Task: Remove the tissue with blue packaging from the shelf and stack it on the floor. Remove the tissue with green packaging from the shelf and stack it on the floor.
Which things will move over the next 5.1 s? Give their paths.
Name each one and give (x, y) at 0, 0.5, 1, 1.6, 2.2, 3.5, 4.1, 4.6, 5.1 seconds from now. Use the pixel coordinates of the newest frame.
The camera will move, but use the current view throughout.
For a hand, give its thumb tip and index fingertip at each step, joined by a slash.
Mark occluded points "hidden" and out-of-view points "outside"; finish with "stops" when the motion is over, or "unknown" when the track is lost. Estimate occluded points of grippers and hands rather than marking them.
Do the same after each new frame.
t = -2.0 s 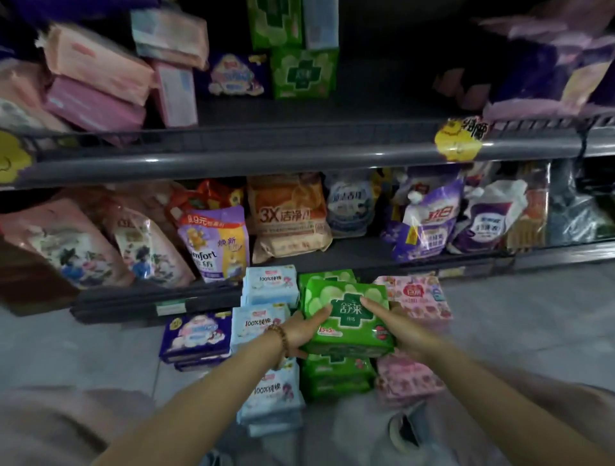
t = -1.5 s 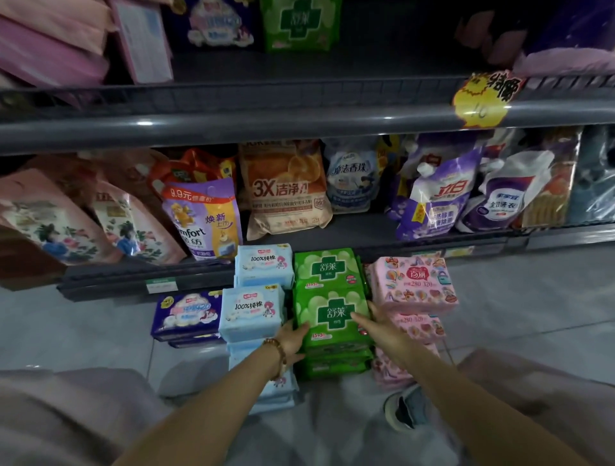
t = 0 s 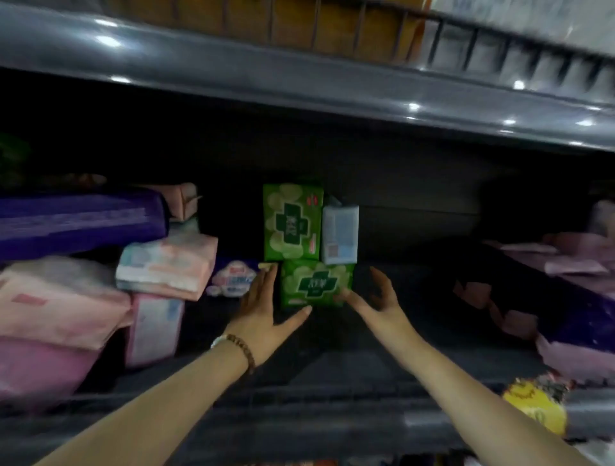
light blue tissue pack: (340, 233) (342, 233) (374, 261) (419, 272) outside outside outside hidden hidden
green tissue pack: (316, 283) (315, 284) (331, 333) (336, 330) stops
green tissue pack: (292, 222) (292, 220) (309, 244) (313, 241) (344, 300) stops
left hand: (311, 310)/(276, 261) (312, 259)/(264, 235) (324, 295)/(273, 253) (327, 302)/(290, 253) outside outside outside outside (319, 329)/(277, 294)
right hand: (340, 291)/(366, 265) (328, 248)/(344, 236) (342, 285)/(373, 274) (418, 267)/(432, 262) outside outside outside outside (355, 327)/(385, 306)

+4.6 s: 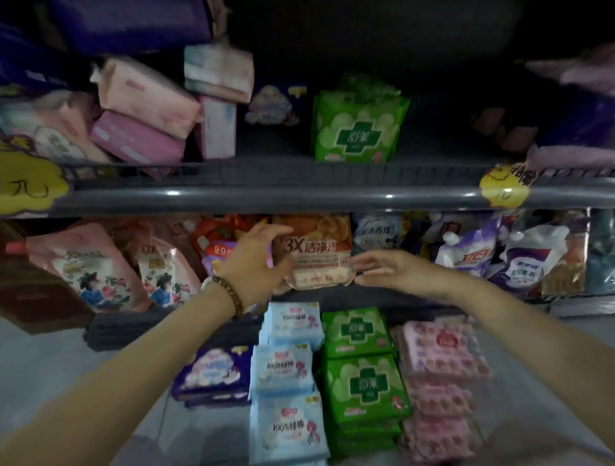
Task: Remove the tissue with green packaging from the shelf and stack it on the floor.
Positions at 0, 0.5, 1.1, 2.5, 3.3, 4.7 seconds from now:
green tissue pack: (358, 130) (358, 133) (426, 149) hidden hidden (361, 313)
green tissue pack: (366, 86) (366, 86) (366, 86) (366, 86) (367, 79) (381, 374)
left hand: (294, 252)/(291, 226) (345, 131)/(308, 111) (408, 168)/(373, 127) (338, 148)/(321, 128) (363, 133)/(319, 76) (357, 374)/(332, 362)
right hand: (351, 281)/(342, 263) (374, 126)/(400, 120) (457, 152)/(467, 121) (375, 120)/(403, 84) (366, 90)/(399, 64) (401, 362)/(403, 352)

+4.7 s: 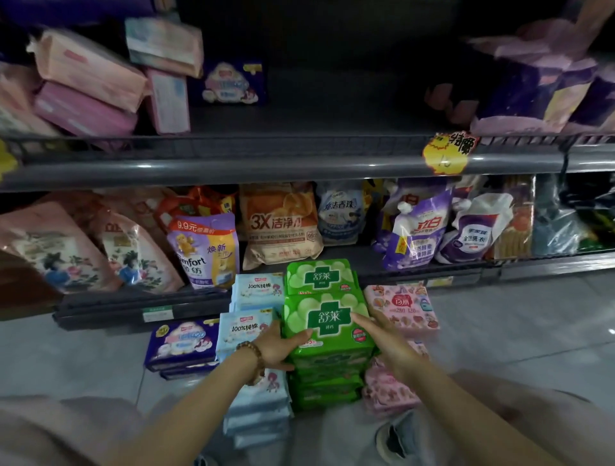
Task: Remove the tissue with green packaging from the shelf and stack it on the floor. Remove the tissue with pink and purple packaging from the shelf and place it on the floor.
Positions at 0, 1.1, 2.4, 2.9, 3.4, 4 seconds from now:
pink and blue tissue pack: (165, 45) (165, 45) (168, 71) (38, 55) (91, 66) outside
purple tissue pack: (82, 9) (82, 9) (82, 9) (82, 9) outside outside
left hand: (311, 327)/(293, 321) (227, 233)/(210, 198) (127, 40)/(115, 36) (23, 40)/outside (71, 41)/outside outside
right hand: (350, 314)/(355, 307) (309, 243)/(310, 217) (179, 60)/(186, 37) outside/(159, 19) outside (19, 50)/outside

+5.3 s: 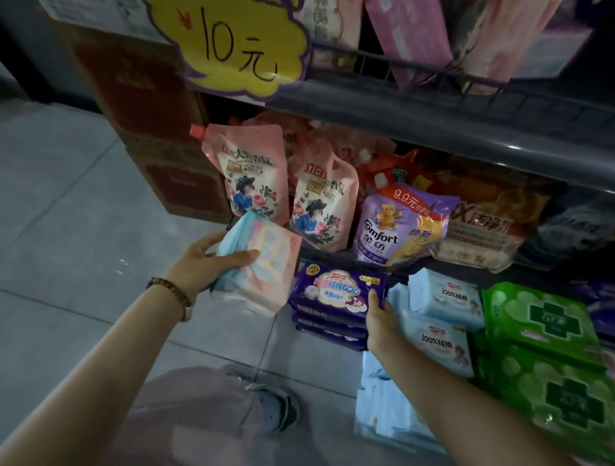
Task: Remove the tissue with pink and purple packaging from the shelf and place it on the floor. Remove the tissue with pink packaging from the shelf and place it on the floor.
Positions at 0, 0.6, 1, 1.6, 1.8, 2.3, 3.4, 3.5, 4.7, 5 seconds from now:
pink and blue tissue pack: (258, 262) (258, 240) (237, 228) (231, 212) (232, 227) (258, 297) stops
pink and blue tissue pack: (509, 40) (509, 40) (509, 40) (509, 40) (509, 40) (509, 40) (509, 40) (509, 40) outside (310, 42)
left hand: (257, 253)/(244, 236) (246, 230)/(241, 224) (197, 193)/(234, 223) (172, 206)/(219, 236) (160, 205)/(186, 239) (164, 247)/(138, 239) (246, 224)/(231, 206) (280, 196)/(264, 167) outside outside/(270, 24)
right hand: (369, 288)/(368, 295) (309, 253)/(318, 231) (233, 221)/(238, 189) (232, 212)/(255, 182) (241, 233)/(240, 221) (253, 291)/(268, 296) (332, 221)/(318, 205) (393, 163)/(374, 145) outside outside/(366, 29)

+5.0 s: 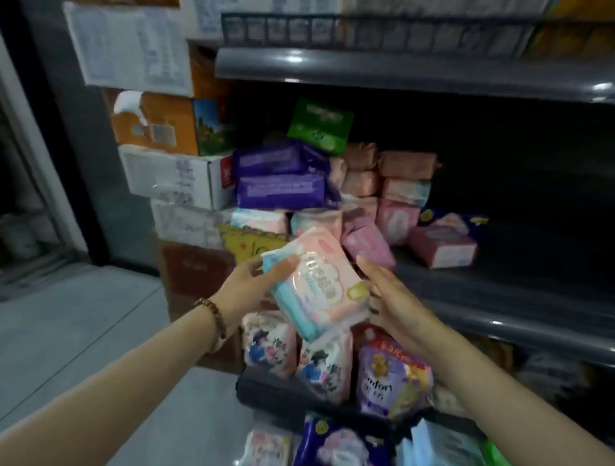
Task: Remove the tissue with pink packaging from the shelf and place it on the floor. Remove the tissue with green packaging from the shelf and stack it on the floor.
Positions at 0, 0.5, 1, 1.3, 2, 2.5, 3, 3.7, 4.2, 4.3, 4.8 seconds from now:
pink and blue tissue pack: (316, 284) (245, 409) (266, 444) (259, 440) hidden hidden hidden (283, 451) stops
green tissue pack: (320, 126) (320, 126) (320, 126) (320, 126) (320, 126) (320, 126) (386, 135) (541, 362) outside outside outside
left hand: (299, 262)/(296, 265) (229, 403)/(223, 417) (251, 441)/(247, 452) (240, 436)/(232, 429) (280, 235)/(274, 203) (302, 155)/(283, 122) (366, 133)/(367, 123) (583, 286)/(557, 255) outside outside/(559, 463) outside/(545, 403)
right hand: (354, 259)/(342, 267) (257, 395)/(265, 408) (274, 443)/(283, 444) (269, 423)/(287, 411) (344, 248)/(345, 220) (320, 135)/(347, 118) (376, 136)/(390, 147) (591, 382)/(563, 350) outside outside outside

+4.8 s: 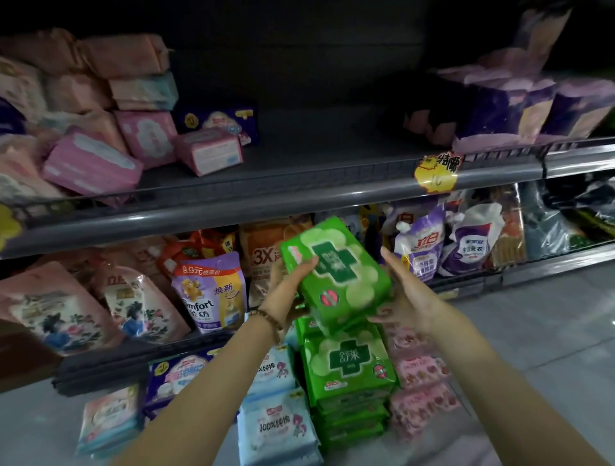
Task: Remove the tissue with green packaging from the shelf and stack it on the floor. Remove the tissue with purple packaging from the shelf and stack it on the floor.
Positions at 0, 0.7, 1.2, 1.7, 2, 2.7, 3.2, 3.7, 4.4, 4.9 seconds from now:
green tissue pack: (335, 272) (339, 303) (332, 304) stops
bunch of purple tissue packs: outside outside outside outside outside outside outside outside (41, 83) (27, 209)
left hand: (320, 262)/(298, 257) (315, 304)/(298, 315) (278, 299)/(267, 301) (40, 214)/(21, 171) outside outside outside outside outside outside
right hand: (378, 255)/(363, 266) (357, 283)/(354, 299) (347, 290)/(367, 266) (119, 198)/(141, 159) (15, 159)/(64, 126) outside outside outside outside outside

